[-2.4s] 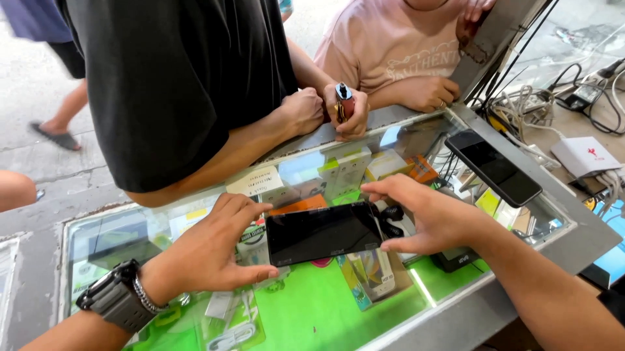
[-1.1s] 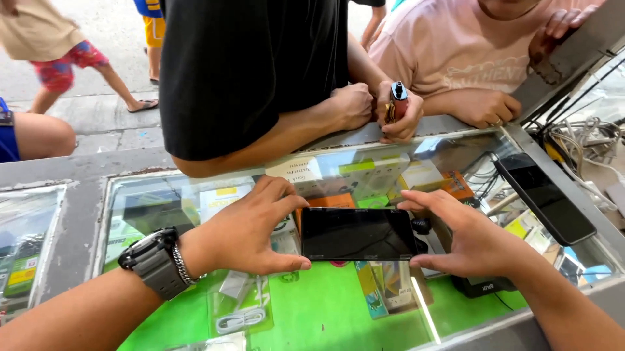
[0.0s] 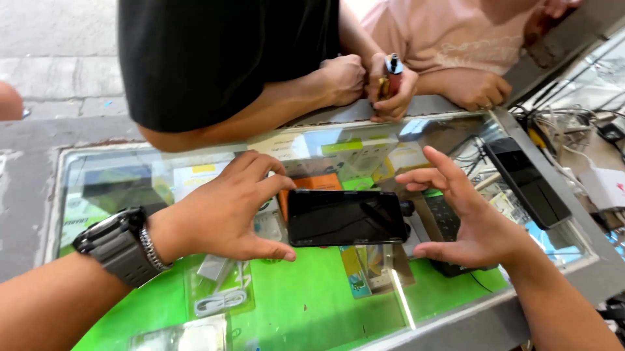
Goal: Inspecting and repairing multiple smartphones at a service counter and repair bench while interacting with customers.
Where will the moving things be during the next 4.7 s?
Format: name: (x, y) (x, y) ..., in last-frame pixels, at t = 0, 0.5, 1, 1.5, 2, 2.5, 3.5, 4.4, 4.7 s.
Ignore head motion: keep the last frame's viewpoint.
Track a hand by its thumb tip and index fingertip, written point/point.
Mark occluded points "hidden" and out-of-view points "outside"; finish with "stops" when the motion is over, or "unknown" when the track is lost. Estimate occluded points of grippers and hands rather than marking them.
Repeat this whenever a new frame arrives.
left hand: (291, 260)/(292, 189) (293, 257)/(288, 189) (270, 259)/(290, 186) (272, 259)/(290, 188) (275, 260)/(294, 191) (277, 259)/(295, 190) (278, 260)/(296, 190) (278, 262)/(297, 190) (285, 257)/(298, 191)
right hand: (416, 253)/(427, 150) (391, 251)/(368, 191) (297, 257)/(285, 191) (309, 320)/(289, 248) (363, 314)/(345, 252) (414, 269)/(402, 206) (299, 293)/(289, 208) (414, 297)/(398, 238) (420, 265)/(410, 220)

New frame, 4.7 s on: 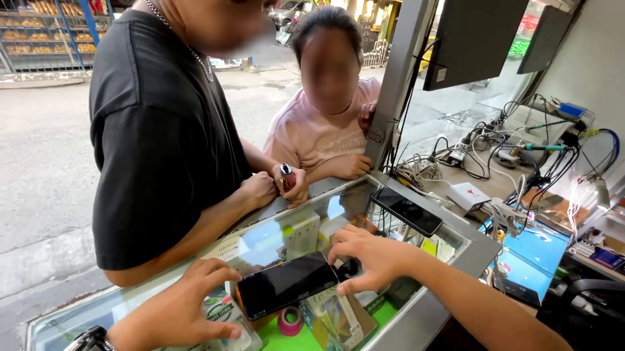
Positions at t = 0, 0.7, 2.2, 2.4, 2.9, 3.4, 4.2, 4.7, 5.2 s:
left hand: (245, 331)/(245, 279) (238, 342)/(235, 281) (230, 344)/(234, 284) (229, 343)/(235, 285) (233, 338)/(237, 299) (240, 330)/(235, 300) (251, 325)/(237, 292) (258, 317)/(246, 278) (259, 319)/(249, 273)
right hand: (340, 291)/(332, 267) (333, 295)/(313, 252) (300, 336)/(277, 308) (333, 287)/(327, 273) (333, 282)/(323, 255) (336, 290)/(313, 249) (336, 292)/(314, 253) (337, 293)/(322, 256) (338, 292)/(325, 249)

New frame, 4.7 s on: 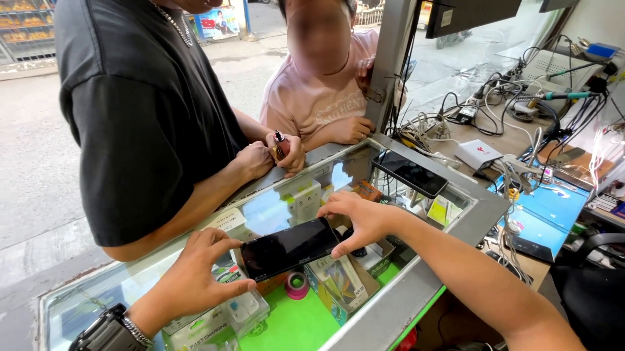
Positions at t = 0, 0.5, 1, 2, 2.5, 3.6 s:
black smartphone with screen protector: (290, 249) (291, 244) (291, 247) (298, 248) (297, 236) (299, 244)
left hand: (254, 281)/(242, 245) (254, 283)/(243, 240) (255, 279)/(242, 238) (285, 286)/(268, 239) (296, 249)/(278, 247) (276, 273)/(270, 219)
right hand: (333, 256)/(318, 220) (334, 254)/(321, 214) (334, 256)/(319, 221) (407, 288)/(395, 273) (414, 290)/(396, 277) (419, 289)/(398, 274)

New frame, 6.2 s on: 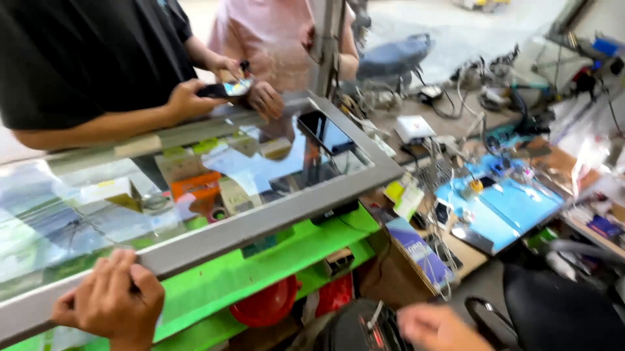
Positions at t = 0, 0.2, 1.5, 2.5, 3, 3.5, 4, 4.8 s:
smartphone with light blue back: (326, 132) (326, 132) (328, 333) outside outside outside outside (501, 348)
translucent dark phone case: (326, 132) (326, 132) (328, 333) outside outside outside outside (501, 348)
left hand: (123, 267)/(136, 254) (125, 276)/(139, 262) (324, 328)/(328, 321) (350, 326)/(345, 332) (371, 344)/(383, 345) (373, 326)/(381, 331) (374, 306)/(373, 310) (525, 326)/(512, 340)
right hand: (402, 294)/(393, 285) (337, 170)/(357, 146) outside/(337, 335) unknown

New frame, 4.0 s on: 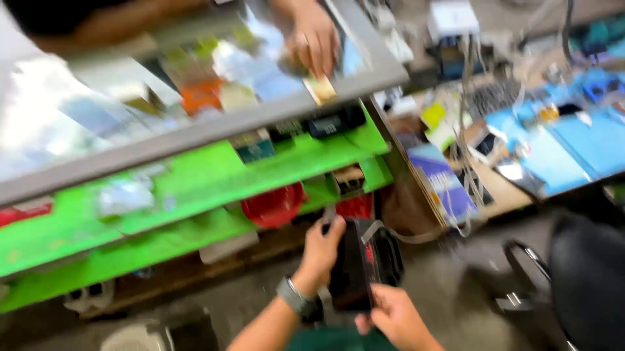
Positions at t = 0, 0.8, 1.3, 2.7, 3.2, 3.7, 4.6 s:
smartphone with light blue back: (350, 265) (510, 288) (617, 337) hidden hidden outside outside
translucent dark phone case: (350, 265) (519, 290) (624, 338) hidden hidden outside outside
left hand: (342, 219)/(344, 223) (519, 266)/(499, 277) outside/(608, 299) unknown

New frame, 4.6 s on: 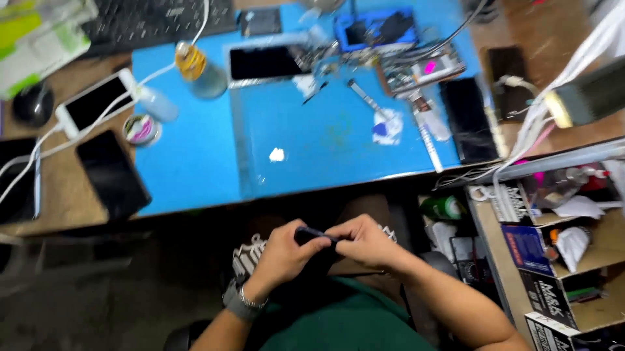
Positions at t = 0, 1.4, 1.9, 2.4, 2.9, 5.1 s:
smartphone with light blue back: (314, 249) (213, 243) (195, 239) (273, 185) (293, 193) hidden
translucent dark phone case: (314, 249) (307, 217) (207, 162) stops
left hand: (329, 238)/(306, 242) (175, 217)/(209, 208) (146, 214)/(188, 196) (262, 232)/(261, 207) (246, 233)/(249, 218) (262, 198)/(256, 187)
right hand: (337, 247)/(318, 245) (329, 169)/(325, 182) (246, 145)/(255, 129) (285, 207)/(283, 207) (313, 198)/(277, 181) unknown

